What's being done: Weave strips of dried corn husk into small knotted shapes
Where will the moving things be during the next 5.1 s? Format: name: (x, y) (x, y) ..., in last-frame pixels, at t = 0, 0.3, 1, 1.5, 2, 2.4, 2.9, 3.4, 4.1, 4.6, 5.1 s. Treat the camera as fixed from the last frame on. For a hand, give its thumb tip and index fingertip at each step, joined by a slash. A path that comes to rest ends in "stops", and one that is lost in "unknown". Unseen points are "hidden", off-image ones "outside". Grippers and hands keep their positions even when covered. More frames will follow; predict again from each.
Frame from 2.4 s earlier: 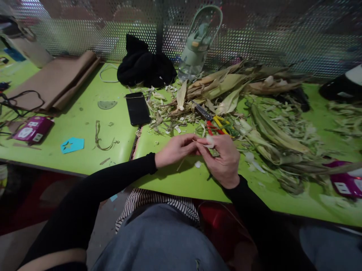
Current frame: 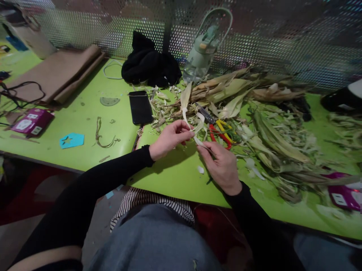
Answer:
pale knotted corn husk strips: (196, 133) (201, 142) (201, 139) (199, 143) (201, 140) (203, 147) (203, 148) (200, 145) (198, 144) stops
left hand: (196, 133)/(191, 130) (201, 149)/(198, 146) (202, 137)/(194, 137) (204, 146)/(195, 145) (206, 143)/(203, 144) (205, 151)/(204, 152) (201, 147)/(199, 149) (199, 143)/(199, 145) (198, 141)/(199, 143) (196, 146)/(199, 145) (201, 147)/(201, 145)
right hand: (198, 148)/(196, 146) (204, 146)/(201, 144) (204, 144)/(202, 144) (203, 147)/(198, 143) (204, 146)/(200, 139) (205, 143)/(202, 141) (206, 148)/(207, 147) (204, 146)/(202, 146) (205, 147)/(198, 145) (203, 149)/(197, 148) (207, 148)/(200, 149)

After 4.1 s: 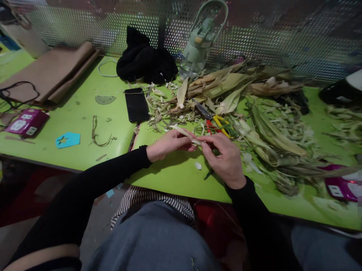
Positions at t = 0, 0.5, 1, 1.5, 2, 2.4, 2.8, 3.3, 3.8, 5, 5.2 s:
pale knotted corn husk strips: (195, 140) (193, 140) (194, 141) (196, 139) (203, 141) (205, 142) (201, 142) (200, 138) (201, 144) (195, 144) (193, 144)
left hand: (195, 137)/(196, 139) (193, 142)/(196, 141) (198, 143)/(198, 141) (199, 144)/(199, 141) (200, 142)/(198, 134) (197, 144)/(196, 136) (200, 150)/(208, 140) (198, 146)/(205, 126) (196, 151)/(199, 125) (200, 148)/(200, 145) (202, 155)/(198, 151)
right hand: (202, 143)/(195, 140) (200, 145)/(194, 144) (204, 144)/(197, 145) (201, 145)/(200, 143) (201, 144)/(201, 138) (205, 143)/(205, 141) (197, 147)/(196, 138) (193, 149)/(199, 134) (194, 150)/(195, 151) (199, 143)/(201, 147) (199, 143)/(201, 146)

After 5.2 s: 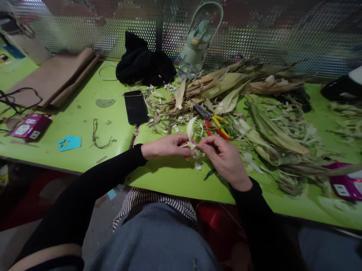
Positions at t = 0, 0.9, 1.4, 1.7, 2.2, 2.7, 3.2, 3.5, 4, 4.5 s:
pale knotted corn husk strips: (192, 145) (194, 138) (193, 137) (193, 135) (195, 131) (194, 133) (196, 144) (198, 147) (200, 156) (195, 138)
left hand: (201, 155)/(197, 151) (204, 144)/(199, 141) (204, 142)/(198, 140) (199, 139)/(196, 138) (195, 131)/(189, 142) (201, 137)/(198, 138) (199, 151)/(198, 151) (198, 157)/(196, 158) (200, 165)/(195, 166) (197, 135)/(192, 140)
right hand: (198, 143)/(200, 147) (197, 147)/(198, 145) (193, 150)/(194, 144) (195, 146)/(197, 140) (207, 140)/(204, 139) (193, 152)/(193, 155) (202, 141)/(197, 140) (194, 146)/(196, 147) (199, 140)/(199, 143) (204, 135)/(199, 138)

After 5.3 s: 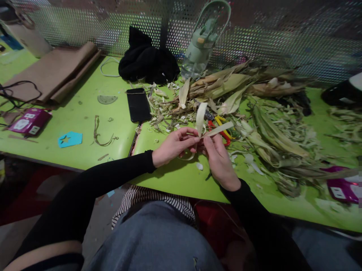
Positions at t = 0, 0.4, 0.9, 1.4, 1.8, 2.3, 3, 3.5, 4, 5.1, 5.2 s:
pale knotted corn husk strips: (201, 136) (201, 139) (205, 140) (209, 141) (202, 143) (199, 142) (202, 146) (197, 139) (198, 140) stops
left hand: (200, 138)/(199, 136) (203, 140)/(198, 149) (205, 141)/(201, 151) (204, 138)/(205, 148) (201, 145)/(199, 149) (199, 142)/(198, 144) (203, 151)/(201, 144) (197, 136)/(194, 137) (198, 139)/(193, 142) (200, 143)/(198, 144) (201, 143)/(197, 143)
right hand: (204, 136)/(199, 136) (202, 137)/(203, 141) (207, 138)/(207, 141) (215, 137)/(213, 139) (201, 140)/(204, 142) (199, 140)/(201, 141) (206, 139)/(207, 140) (198, 141)/(200, 141) (198, 140)/(201, 143) (203, 137)/(204, 140) (203, 137)/(203, 140)

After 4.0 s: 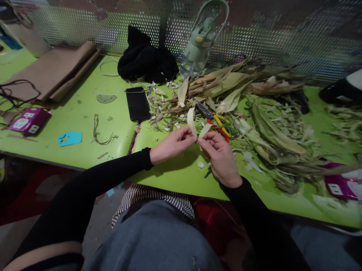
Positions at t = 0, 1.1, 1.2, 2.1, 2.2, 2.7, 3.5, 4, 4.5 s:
pale knotted corn husk strips: (197, 138) (199, 139) (199, 139) (200, 139) (191, 132) (197, 131) (196, 138) (195, 132) (193, 119)
left hand: (197, 137)/(192, 140) (199, 141)/(197, 142) (200, 141)/(196, 141) (198, 140)/(196, 142) (193, 133)/(192, 134) (200, 134)/(198, 131) (201, 142)/(196, 139) (197, 132)/(193, 129) (191, 117)/(191, 116)
right hand: (197, 138)/(200, 141) (202, 134)/(203, 138) (202, 135)/(202, 138) (205, 134)/(210, 128) (209, 133)/(216, 129) (188, 144)/(190, 144) (199, 139)/(201, 140) (196, 141)/(197, 144) (200, 139)/(196, 145)

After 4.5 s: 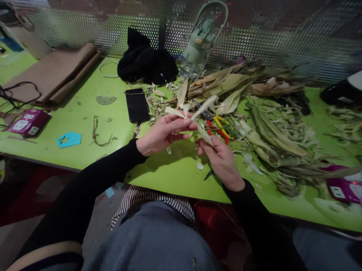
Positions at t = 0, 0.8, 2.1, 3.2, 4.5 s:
pale knotted corn husk strips: (192, 120) (190, 131) (194, 144) (197, 152) (194, 144)
left hand: (189, 118)/(190, 117) (189, 130)/(188, 129) (200, 155)/(194, 154) (198, 146)/(193, 155) (196, 145)/(196, 149)
right hand: (199, 141)/(195, 147) (191, 148)/(193, 148) (194, 146)/(194, 142) (201, 142)/(197, 140) (197, 148)/(196, 150)

